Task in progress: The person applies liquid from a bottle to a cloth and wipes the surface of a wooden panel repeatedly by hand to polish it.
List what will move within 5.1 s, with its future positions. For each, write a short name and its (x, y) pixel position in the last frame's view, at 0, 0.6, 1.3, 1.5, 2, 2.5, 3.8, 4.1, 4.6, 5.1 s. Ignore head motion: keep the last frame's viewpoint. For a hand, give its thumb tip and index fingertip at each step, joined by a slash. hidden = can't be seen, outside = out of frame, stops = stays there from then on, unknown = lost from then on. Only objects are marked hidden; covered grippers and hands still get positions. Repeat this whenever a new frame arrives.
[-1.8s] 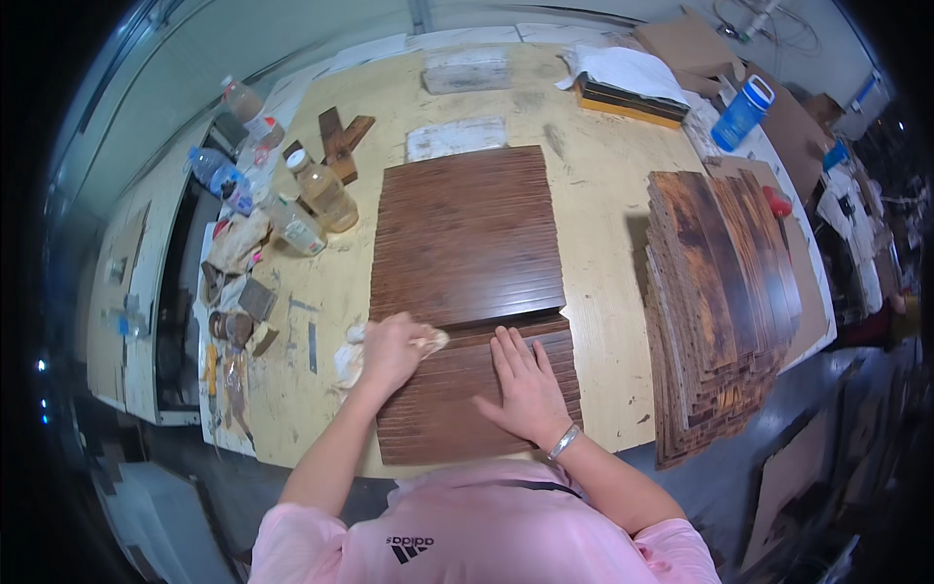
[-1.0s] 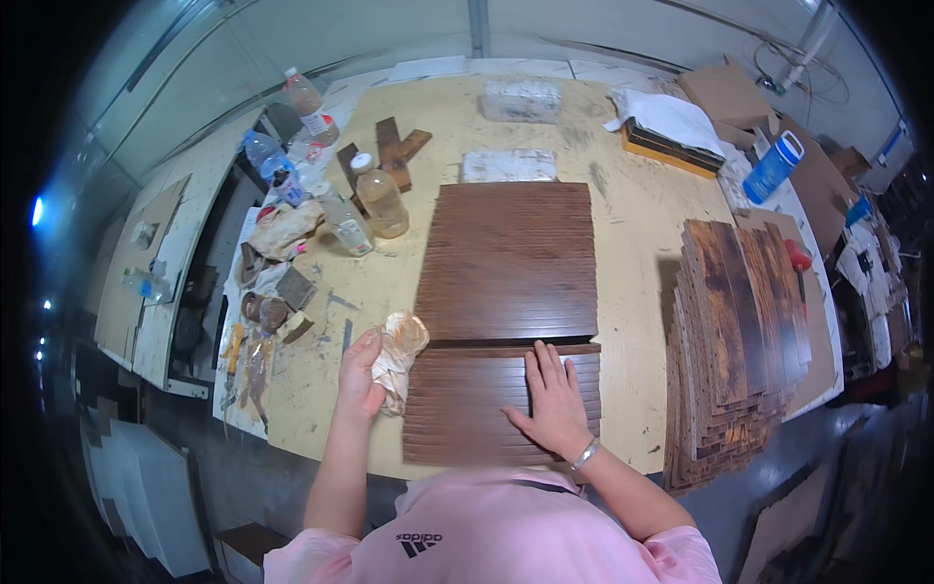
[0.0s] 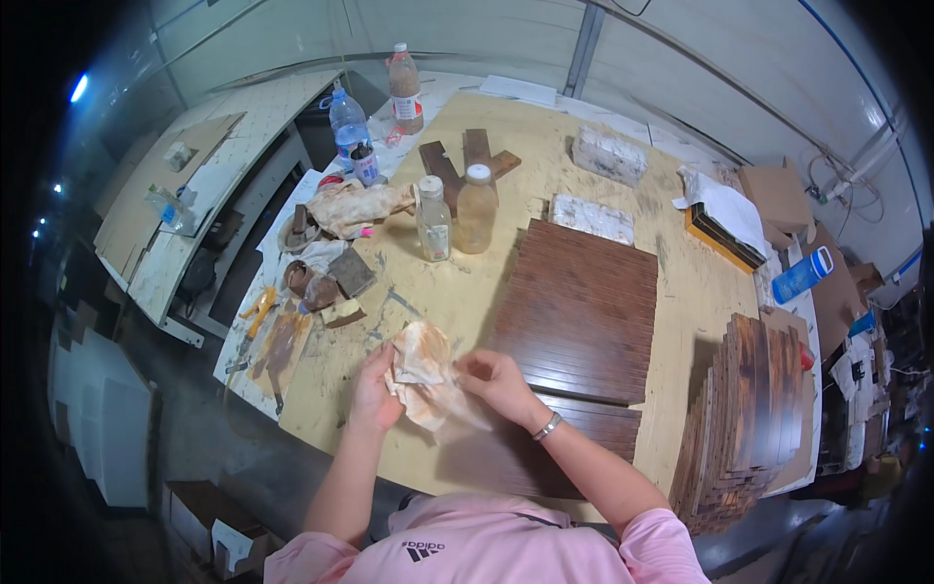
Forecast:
stained white cloth: (425, 375) (420, 341) (418, 346) (438, 348) (452, 357) (424, 352) (435, 334) (427, 330) (448, 335) (451, 321)
white-capped bottle of amber liquid: (476, 212) (476, 212) (476, 212) (476, 212) (476, 212) (475, 217) (497, 271) (475, 236) (485, 236) (485, 236)
left hand: (389, 344)/(405, 337) (362, 320)/(372, 327) (356, 315)/(353, 303) (406, 337)/(405, 304) (425, 361)/(438, 350) (406, 340)/(411, 319) (409, 312)/(425, 300) (393, 314)/(408, 302) (446, 354)/(453, 342) (448, 349)/(455, 331)
right hand: (457, 370)/(458, 362) (448, 304)/(449, 304) (462, 328)/(452, 329) (460, 327)/(447, 324) (456, 327)/(448, 322) (464, 232)/(484, 201) (505, 281)/(488, 260) (478, 263)/(480, 216) (504, 286)/(526, 242) (575, 395)/(602, 351)

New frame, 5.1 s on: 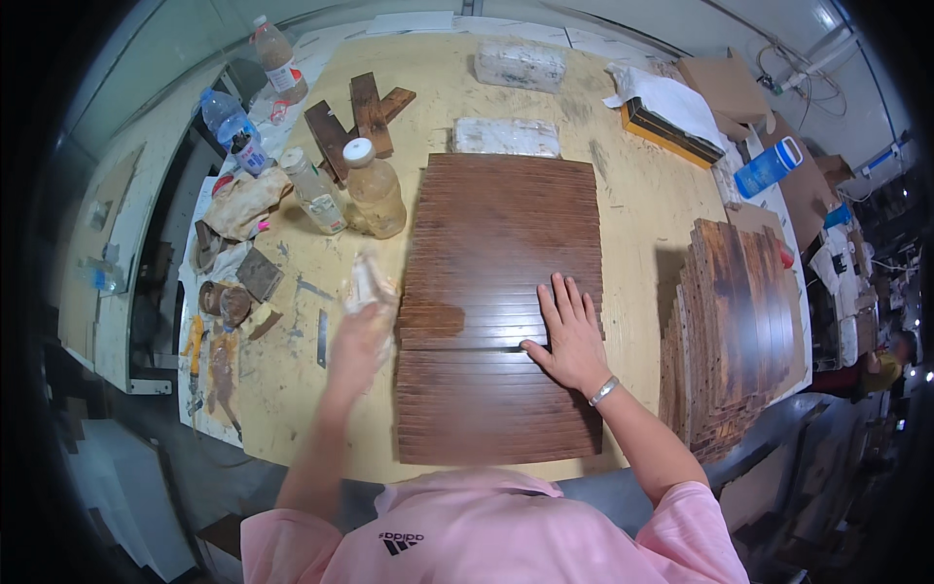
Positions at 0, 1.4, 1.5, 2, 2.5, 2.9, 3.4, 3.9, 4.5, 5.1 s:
stained white cloth: (371, 295) (409, 335) (427, 324) (413, 302) (352, 308) (373, 311) (355, 298) (426, 328) (419, 320) (438, 301)
left hand: (375, 327)/(378, 304) (475, 370)/(471, 339) (479, 374)/(479, 340) (430, 363)/(432, 327) (349, 325)/(359, 321) (360, 308)/(379, 308) (386, 342)/(375, 318) (459, 368)/(470, 341) (436, 354)/(453, 346) (434, 344)/(452, 342)
right hand: (526, 344)/(547, 288) (560, 315)/(589, 277) (564, 318)/(592, 280) (556, 313)/(585, 275) (561, 310)/(599, 269) (558, 329)/(596, 279) (531, 350)/(559, 296) stops

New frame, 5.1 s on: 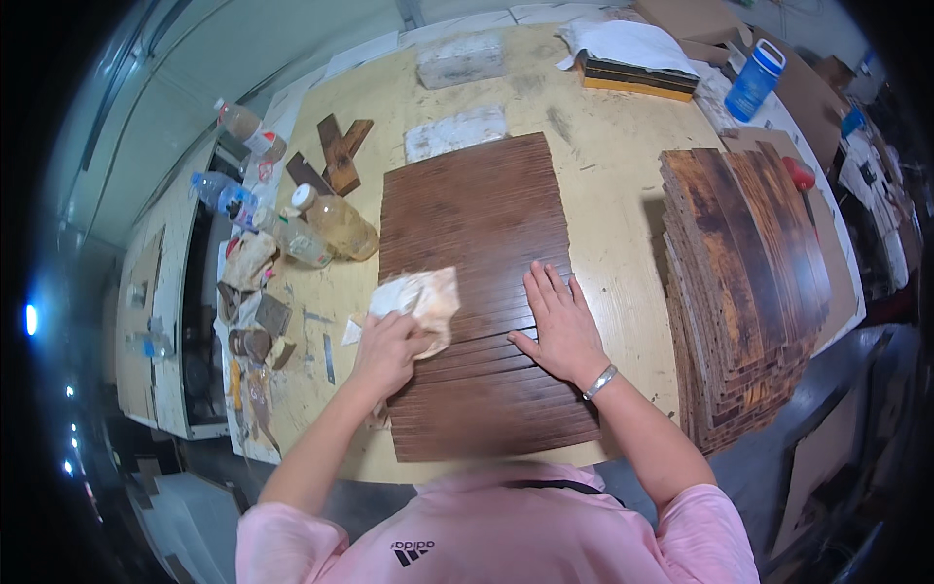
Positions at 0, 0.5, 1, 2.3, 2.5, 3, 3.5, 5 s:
stained white cloth: (412, 307) (407, 329) (424, 319) (366, 377) (410, 358) (413, 349) (409, 363) (424, 367)
left hand: (416, 347)/(433, 342) (434, 361)/(452, 346) (447, 355)/(465, 345) (361, 379)/(366, 368) (438, 393)/(459, 384) (420, 400)/(439, 390) (445, 396)/(460, 386) (467, 394)/(479, 380)

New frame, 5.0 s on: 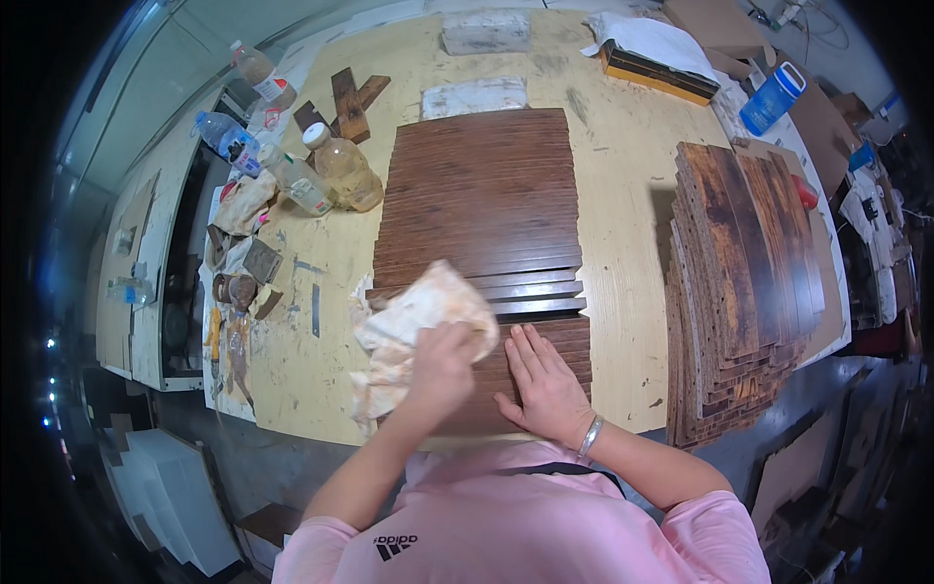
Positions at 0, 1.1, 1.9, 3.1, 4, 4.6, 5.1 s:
stained white cloth: (420, 324) (337, 327) (356, 318) (349, 308) (369, 312) (388, 386) (382, 379)
left hand: (461, 357)/(475, 343) (360, 342)/(367, 334) (343, 316)/(355, 311) (338, 324)/(341, 316) (346, 355)/(353, 352) (330, 370)/(338, 352) (350, 363)/(358, 348)
right hand: (501, 394)/(514, 340) (499, 429)/(508, 345) (555, 322)/(599, 260) (529, 348)/(557, 278) (508, 426)/(523, 345) (579, 356)/(603, 308) (557, 342)/(576, 298)

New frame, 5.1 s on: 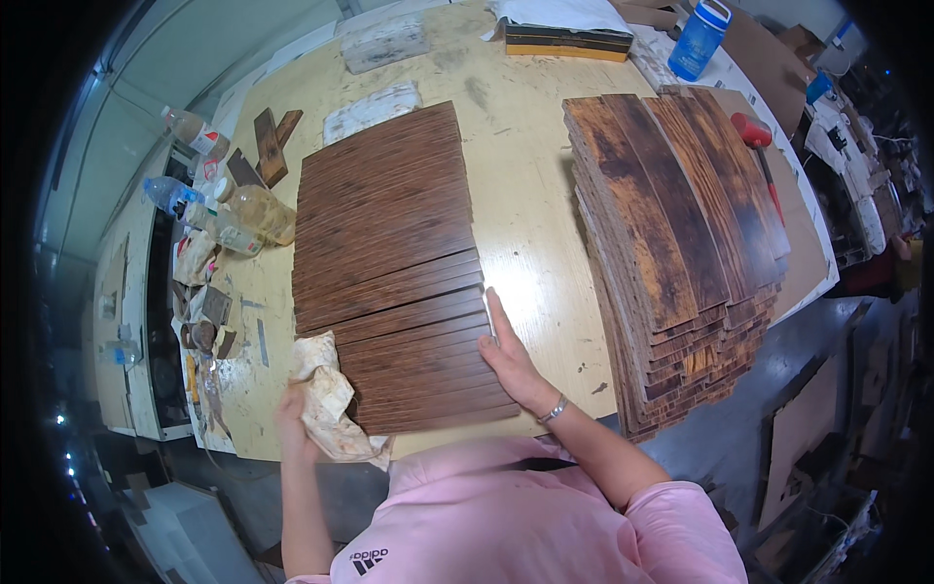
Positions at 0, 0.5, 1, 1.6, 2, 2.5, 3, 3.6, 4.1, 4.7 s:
stained white cloth: (328, 399) (380, 369) (379, 389) (325, 412) (351, 403) (390, 395) (349, 396) (286, 431) (261, 384) (266, 366)
left hand: (297, 388)/(303, 373) (415, 417)/(424, 395) (404, 423)/(417, 405) (365, 419)/(361, 400) (393, 425)/(396, 407) (432, 423)/(435, 406) (363, 434)/(368, 418) (259, 416)/(264, 395) (227, 370)/(235, 352) (249, 343)/(252, 332)
right hand: (471, 339)/(492, 290) (476, 414)/(455, 354) (471, 396)/(447, 336) (477, 398)/(452, 335) (473, 402)/(451, 336) (472, 399)/(451, 334) (474, 404)/(453, 332) (432, 414)/(412, 340) (276, 374)/(281, 334) (295, 242)/(303, 206)

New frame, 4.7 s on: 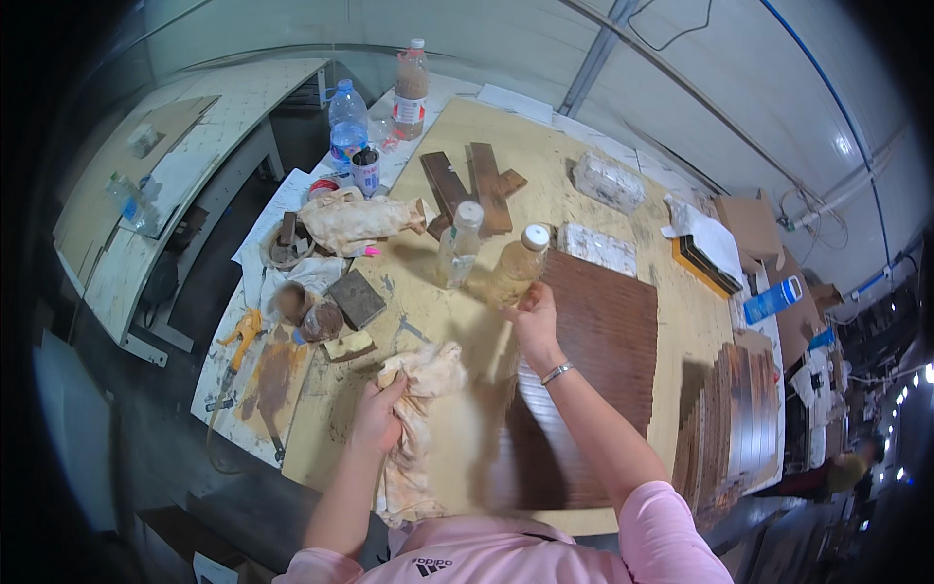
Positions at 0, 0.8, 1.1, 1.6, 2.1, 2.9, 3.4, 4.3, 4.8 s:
stained white cloth: (416, 409) (401, 400) (403, 398) (403, 391) (441, 399) (515, 390) (490, 424) (426, 475) (480, 439)
white-capped bottle of amber liquid: (518, 270) (466, 331) (477, 321) (482, 283) (507, 279) stops
left hand: (405, 375)/(412, 365) (389, 371)/(393, 350) (393, 370)/(399, 351) (388, 370)/(395, 348) (440, 408)/(445, 401) (504, 410)/(527, 384) (507, 446)/(524, 422) (445, 464)/(445, 448) (482, 461)/(489, 428)
right hand: (499, 309)/(520, 282) (470, 347)/(457, 309) (491, 333)/(467, 308) (480, 303)/(494, 264) (509, 340)/(538, 281) (576, 451)/(602, 411) (573, 449)/(599, 410) (607, 456)/(634, 422) (552, 513)/(567, 459)

